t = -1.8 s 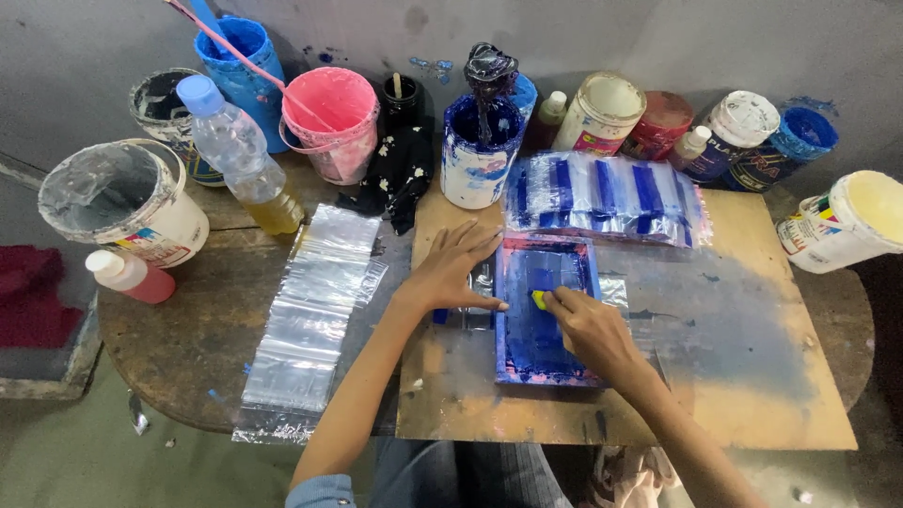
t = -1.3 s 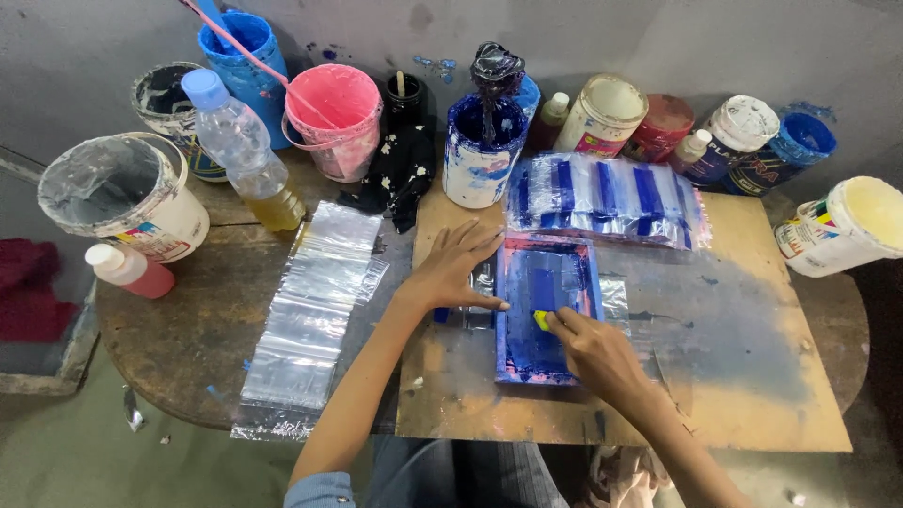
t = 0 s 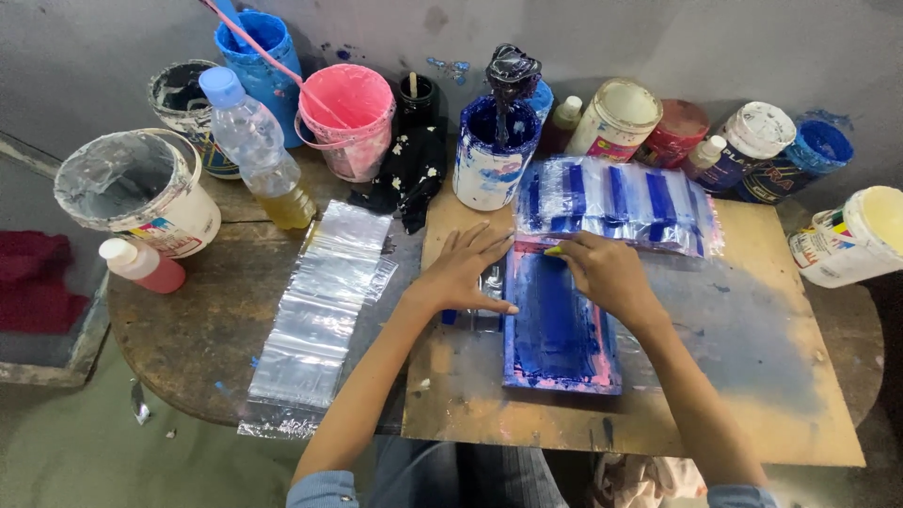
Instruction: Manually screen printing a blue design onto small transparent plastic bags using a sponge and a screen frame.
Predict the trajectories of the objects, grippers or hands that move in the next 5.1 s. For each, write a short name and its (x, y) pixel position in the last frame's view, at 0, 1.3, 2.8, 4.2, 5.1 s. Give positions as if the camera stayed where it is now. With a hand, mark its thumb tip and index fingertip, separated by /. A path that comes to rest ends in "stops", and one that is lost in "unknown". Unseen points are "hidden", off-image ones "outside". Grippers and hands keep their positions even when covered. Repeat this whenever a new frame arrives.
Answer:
small yellow sponge: (555, 251) (552, 333) (594, 267) stops
left hand: (515, 314)/(513, 241) (515, 314)/(514, 243) (517, 298)/(512, 232) (462, 253)/(459, 260) (457, 258)/(453, 258)
right hand: (562, 255)/(560, 254) (576, 346)/(558, 340) (603, 259)/(608, 241) (598, 278)/(611, 234) (600, 300)/(595, 271)

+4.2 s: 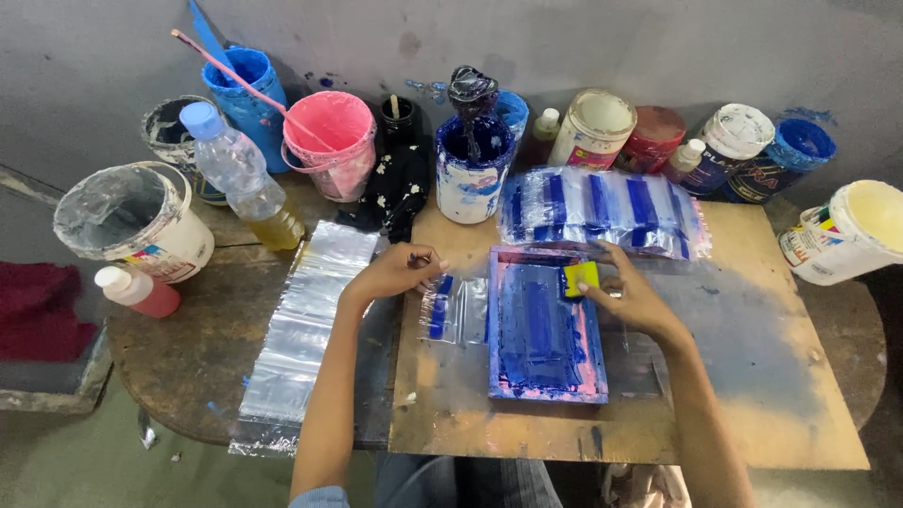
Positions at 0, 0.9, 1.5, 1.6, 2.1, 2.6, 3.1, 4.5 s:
right hand: (581, 286)/(593, 242) (586, 308)/(581, 279) (590, 306)/(582, 277) stops

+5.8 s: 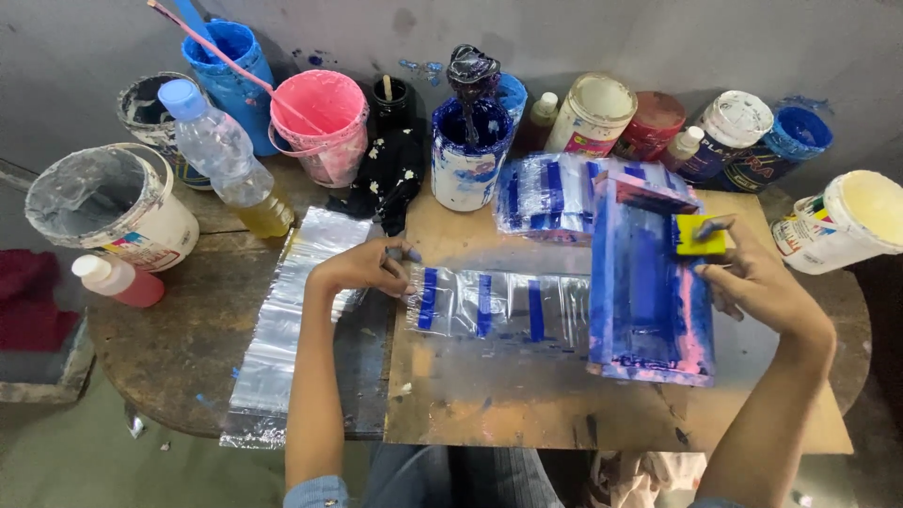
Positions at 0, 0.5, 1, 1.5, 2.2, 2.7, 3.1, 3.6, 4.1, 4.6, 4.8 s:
small yellow sponge: (698, 236) (628, 263) (615, 269) (611, 271) (608, 272) (606, 271) (607, 271) (605, 270) (615, 257) stops
blue ink-stained screen frame: (650, 279) (591, 309) (580, 312) stops
clear plastic bag strip with blue stripes: (505, 306) (486, 304) (426, 294) stops
left hand: (412, 292)/(419, 266) (401, 283)/(402, 259) (386, 223)/(383, 216) (387, 215)/(382, 208) (372, 200)/(383, 192) (379, 195)/(377, 204) (371, 188)/(370, 200) (419, 219)/(401, 248) (533, 335)/(532, 272) stops
right hand: (698, 268)/(699, 240) (633, 288)/(627, 262) (617, 291)/(614, 258) (611, 293)/(608, 262) (609, 296)/(607, 261) (622, 271)/(624, 245) (622, 253)/(638, 240) (609, 264)/(627, 242) (618, 257)/(624, 235) (608, 264)/(610, 246) (607, 262)/(613, 248)

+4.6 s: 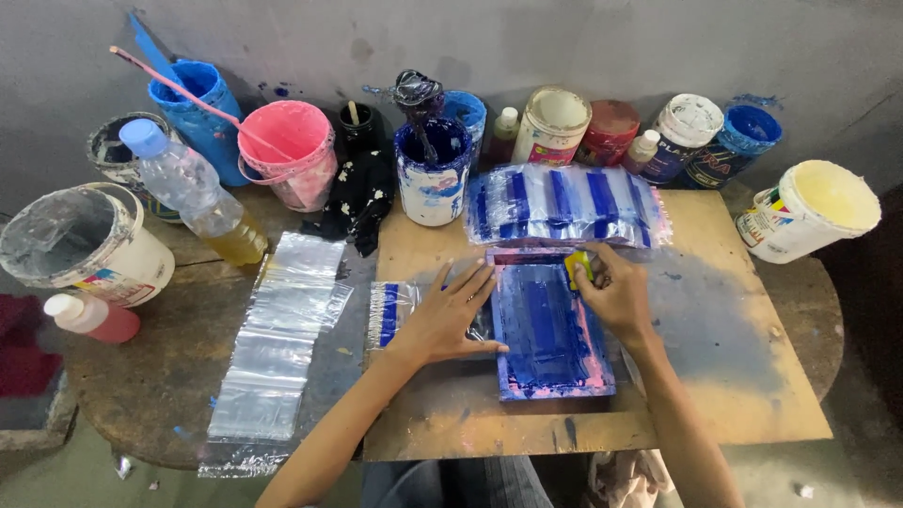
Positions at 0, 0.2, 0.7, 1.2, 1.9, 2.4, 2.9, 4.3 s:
right hand: (576, 271)/(577, 253) (576, 269)/(580, 255) (569, 273)/(576, 266) (567, 274)/(573, 267) (570, 284)/(574, 274) (571, 292)/(577, 282) (571, 286)/(578, 277) (582, 279)/(587, 270)

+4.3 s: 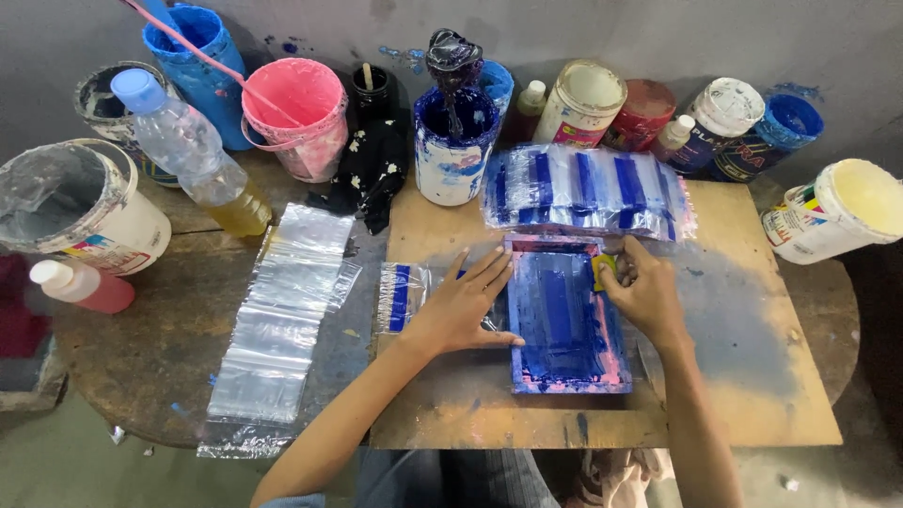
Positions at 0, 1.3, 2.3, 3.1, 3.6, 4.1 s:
small yellow sponge: (604, 271) (600, 268) hidden (553, 270) (553, 286) (554, 302)
right hand: (602, 270)/(608, 260) (603, 261)/(605, 249) (565, 255)/(550, 247) (570, 281)/(559, 278) (573, 297)/(559, 293) (577, 320)/(560, 305)

